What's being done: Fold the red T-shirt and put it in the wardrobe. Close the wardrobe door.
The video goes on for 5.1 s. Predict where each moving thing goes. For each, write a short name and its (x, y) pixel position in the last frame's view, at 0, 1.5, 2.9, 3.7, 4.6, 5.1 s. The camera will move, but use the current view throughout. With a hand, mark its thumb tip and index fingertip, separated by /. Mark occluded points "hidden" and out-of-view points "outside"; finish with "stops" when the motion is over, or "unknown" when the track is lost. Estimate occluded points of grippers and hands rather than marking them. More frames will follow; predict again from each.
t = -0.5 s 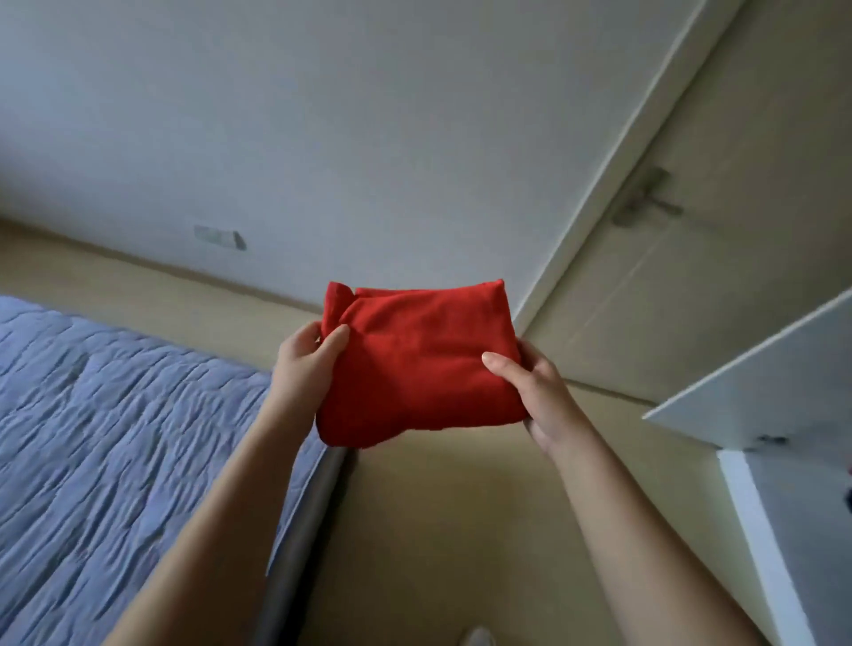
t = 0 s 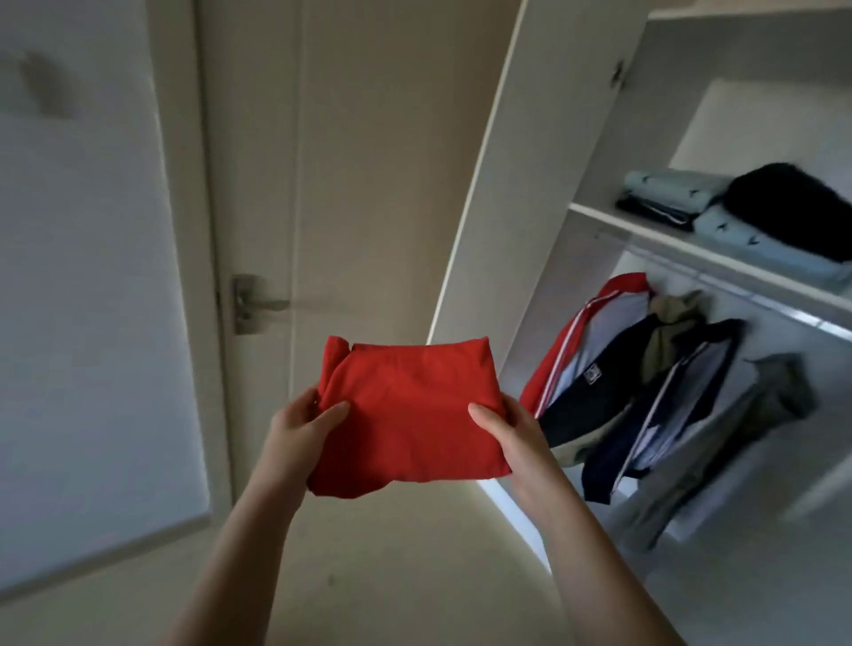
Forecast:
folded red T-shirt: (407, 414) (683, 210) (628, 211) (618, 202) stops
white wardrobe door with black knob: (543, 187) (543, 187) (543, 187) (543, 187) (539, 201) (542, 204)
left hand: (346, 406)/(347, 392) (657, 194)/(656, 195) (612, 197)/(608, 205) (537, 232)/(543, 224) (469, 183)/(473, 178) (479, 187)/(474, 184)
right hand: (465, 405)/(469, 391) (720, 206)/(741, 210) (645, 209)/(646, 213) (577, 245)/(583, 235) (453, 212)/(484, 194) (466, 218)/(496, 196)

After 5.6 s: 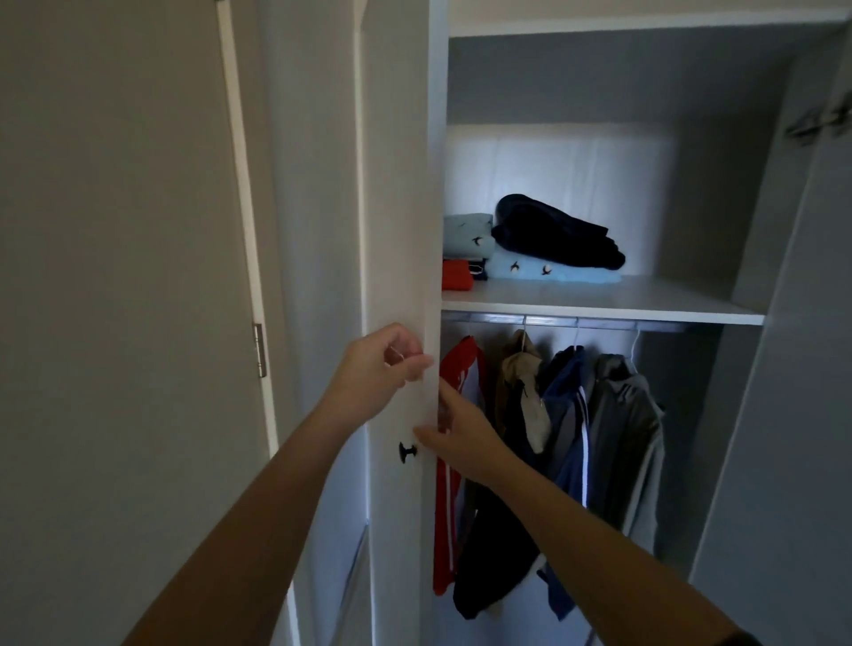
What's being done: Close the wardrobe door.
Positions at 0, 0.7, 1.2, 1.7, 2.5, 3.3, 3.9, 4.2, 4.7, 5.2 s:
white wardrobe door with black knob: (402, 313) (457, 314) (452, 322) (451, 325) (463, 323) (463, 323) (463, 323) (463, 323) (448, 308) (443, 305)
white wardrobe door with black knob: (799, 400) (799, 400) (799, 400) (799, 400) (799, 400) outside outside (702, 326) (659, 315) (653, 313)
left hand: (430, 356)/(420, 360) (521, 412)/(523, 393) (535, 376)/(535, 375) (531, 367)/(532, 366) (789, 407)/(786, 400) outside (815, 354)/(810, 324) (578, 352)/(578, 348) (532, 366)/(537, 358) (528, 367)/(531, 366)
right hand: (412, 429)/(410, 380) (554, 396)/(544, 378) (555, 367)/(546, 361) (551, 353)/(542, 354) outside outside (775, 484)/(782, 477) (621, 408)/(614, 412) (575, 379)/(569, 382) (568, 369)/(561, 372)

